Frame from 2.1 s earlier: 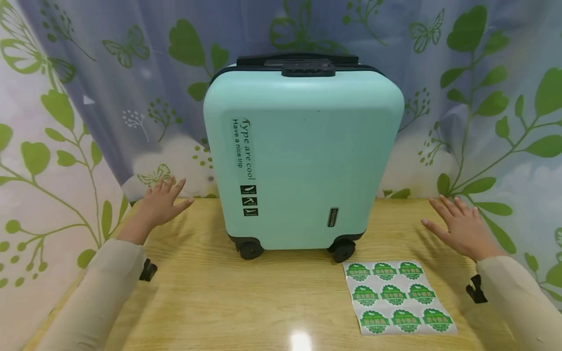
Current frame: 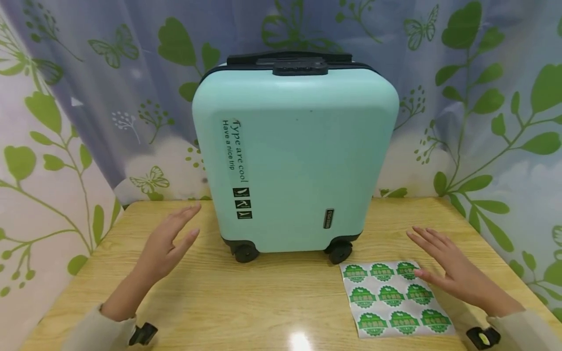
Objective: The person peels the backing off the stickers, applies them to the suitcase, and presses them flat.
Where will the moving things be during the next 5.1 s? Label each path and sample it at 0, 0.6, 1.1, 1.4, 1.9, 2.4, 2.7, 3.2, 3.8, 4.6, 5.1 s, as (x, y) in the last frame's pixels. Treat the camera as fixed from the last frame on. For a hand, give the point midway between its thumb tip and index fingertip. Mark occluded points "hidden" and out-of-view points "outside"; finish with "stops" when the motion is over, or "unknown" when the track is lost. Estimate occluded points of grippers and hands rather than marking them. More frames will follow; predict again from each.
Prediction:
white sheet of green stickers: (393, 298) (393, 298) (393, 298) (393, 298) (393, 298) (391, 296) (387, 301) (374, 306) (349, 314) (320, 316) (313, 316)
round green sticker: (356, 274) (356, 274) (356, 274) (356, 274) (356, 274) (354, 272) (350, 275) (338, 280) (315, 287) (286, 291) (278, 292)
left hand: (205, 215) (227, 239) (271, 252) (302, 260) (341, 277) (370, 287) (372, 293) (353, 310) (327, 313) (298, 314) (289, 314)
right hand: (404, 248) (400, 264) (400, 271) (401, 274) (399, 276) (396, 280) (396, 286) (384, 291) (361, 302) (334, 303) (327, 305)

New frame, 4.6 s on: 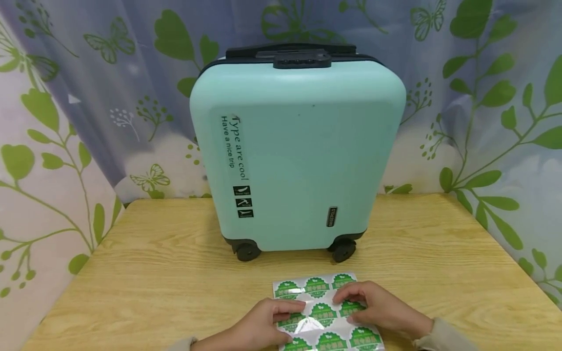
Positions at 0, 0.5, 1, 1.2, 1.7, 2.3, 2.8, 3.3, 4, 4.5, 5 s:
left hand: (301, 314) (292, 314) (285, 310) (280, 300) (269, 280) (270, 283) (267, 279) (269, 274) (274, 275) (276, 268) (277, 267)
right hand: (337, 303) (330, 304) (330, 306) (330, 308) (327, 303) (306, 276) (287, 274) (287, 275) (289, 274) (291, 267) (290, 263)

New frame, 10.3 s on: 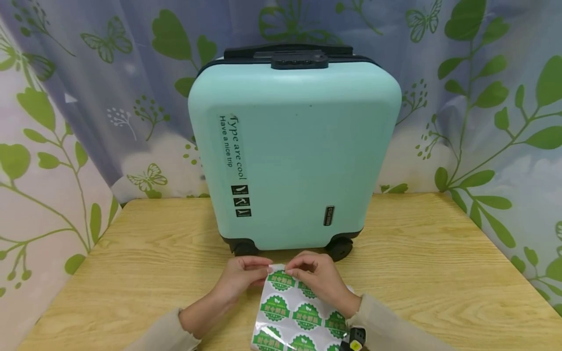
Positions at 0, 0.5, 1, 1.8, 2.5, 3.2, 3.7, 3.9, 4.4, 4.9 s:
round green sticker: (282, 280) (281, 281) (280, 280) (283, 275) (298, 265) (305, 257) (302, 246) (300, 238) (301, 235) (298, 231)
left hand: (272, 261) (272, 260) (271, 259) (266, 258) (264, 269) (272, 254) (281, 238) (286, 235) (288, 232) (284, 228)
right hand: (285, 265) (285, 265) (286, 265) (290, 261) (303, 254) (308, 242) (304, 231) (303, 224) (303, 220) (299, 217)

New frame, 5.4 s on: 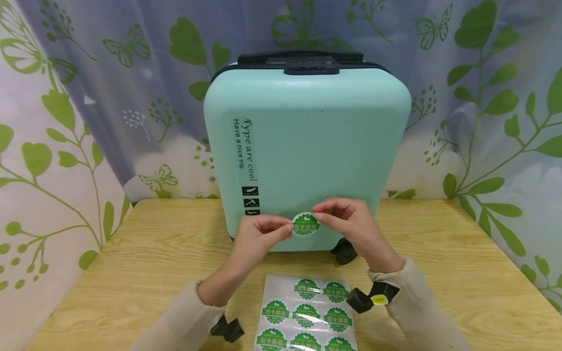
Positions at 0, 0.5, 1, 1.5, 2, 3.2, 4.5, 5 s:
round green sticker: (305, 224) (301, 214) (302, 204) (302, 192) (303, 179) (306, 146) (306, 128) (306, 128)
left hand: (292, 224) (288, 216) (288, 206) (288, 195) (289, 182) (290, 150) (290, 133) (290, 132)
right hand: (312, 211) (318, 208) (317, 203) (317, 196) (318, 183) (320, 153) (320, 135) (320, 133)

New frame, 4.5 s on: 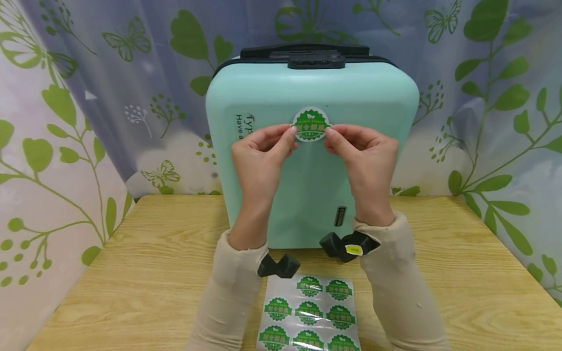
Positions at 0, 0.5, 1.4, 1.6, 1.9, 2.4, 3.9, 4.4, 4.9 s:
left hand: (294, 129) (293, 128) (295, 128) (295, 129) (293, 131) (293, 131) (295, 126) (308, 117) (320, 116)

